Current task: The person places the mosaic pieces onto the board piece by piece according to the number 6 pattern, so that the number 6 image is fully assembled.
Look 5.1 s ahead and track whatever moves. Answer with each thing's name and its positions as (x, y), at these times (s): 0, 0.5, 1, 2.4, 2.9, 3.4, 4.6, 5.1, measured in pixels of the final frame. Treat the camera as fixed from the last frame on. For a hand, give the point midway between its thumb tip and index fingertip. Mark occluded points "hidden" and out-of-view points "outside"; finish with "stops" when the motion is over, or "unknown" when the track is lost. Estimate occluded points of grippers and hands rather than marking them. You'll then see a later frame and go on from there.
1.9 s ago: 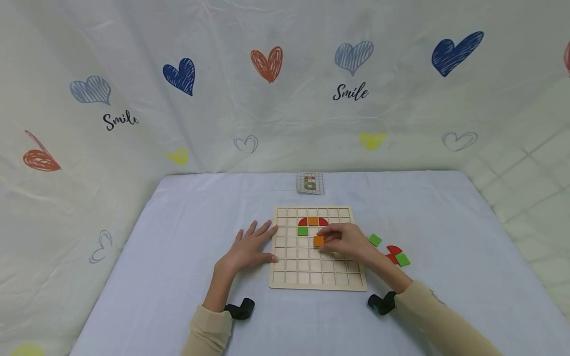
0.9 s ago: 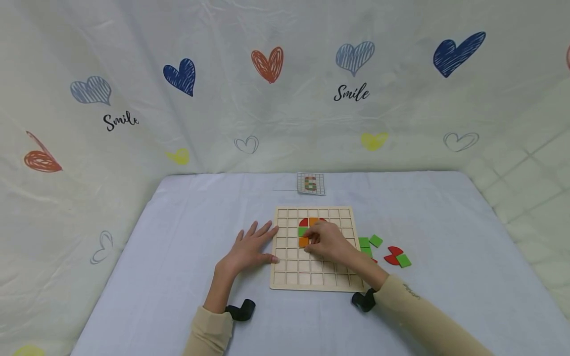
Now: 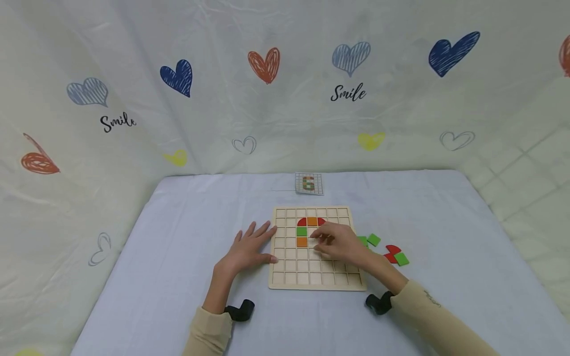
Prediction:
green square tile: (374, 239) hidden hidden (376, 241) (373, 240) (368, 239) (333, 237) (321, 238)
right hand: (321, 244) (350, 243) (373, 243) (380, 243) (378, 242) (375, 240) (341, 240) (330, 241)

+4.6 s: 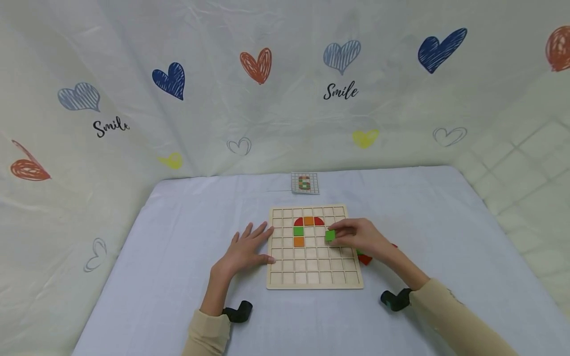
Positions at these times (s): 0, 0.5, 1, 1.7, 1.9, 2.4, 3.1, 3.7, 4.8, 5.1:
green square tile: (330, 235) (318, 237) (314, 240) stops
right hand: (338, 238) (327, 239) (321, 241) (319, 243) (320, 243) (328, 242) (360, 245) (373, 260) (370, 263) (368, 262)

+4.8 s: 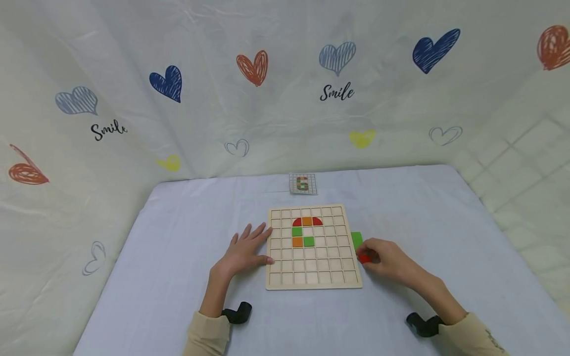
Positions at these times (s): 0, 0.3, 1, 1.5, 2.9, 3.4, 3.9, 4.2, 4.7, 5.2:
red quarter-circle tile: (363, 258) (362, 256) (352, 247) (338, 241) (319, 241) stops
right hand: (369, 263) (366, 261) (357, 250) (344, 243) (325, 239) (329, 240) (342, 242) (352, 244) (371, 244) (387, 247)

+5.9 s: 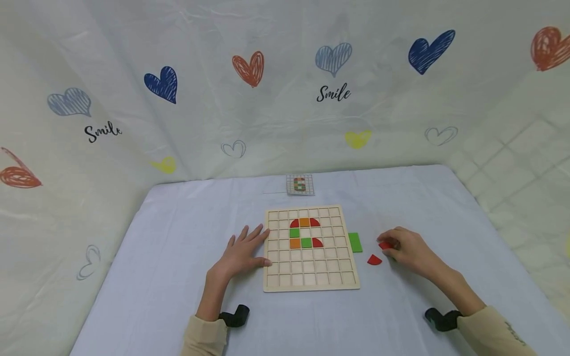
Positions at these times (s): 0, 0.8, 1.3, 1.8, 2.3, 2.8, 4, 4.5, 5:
green square tile: (394, 255) (394, 255) (394, 255) (394, 255) (394, 255) (396, 259) (380, 255) (361, 251) (343, 249)
right hand: (389, 248) (385, 249) (384, 248) (384, 249) (392, 250) (401, 259) (385, 258) (368, 252) (351, 250)

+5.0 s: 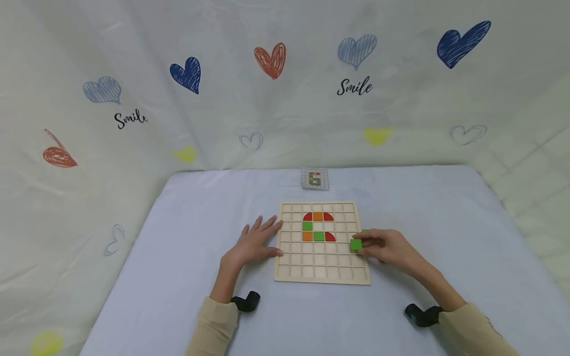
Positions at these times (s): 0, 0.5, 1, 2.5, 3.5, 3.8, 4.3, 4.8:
green square tile: (355, 244) (341, 245) (335, 247) stops
right hand: (364, 246) (349, 247) (342, 249) (359, 234) (369, 236) (374, 236) (392, 241) (403, 249)

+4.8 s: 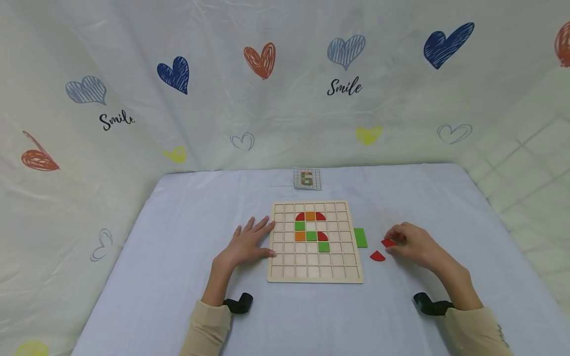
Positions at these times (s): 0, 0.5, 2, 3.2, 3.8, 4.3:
red quarter-circle tile: (388, 242) (387, 243) (357, 245) (330, 257) (330, 258) (324, 258)
right hand: (394, 247) (393, 249) (365, 245) (339, 256) (336, 260) (331, 260)

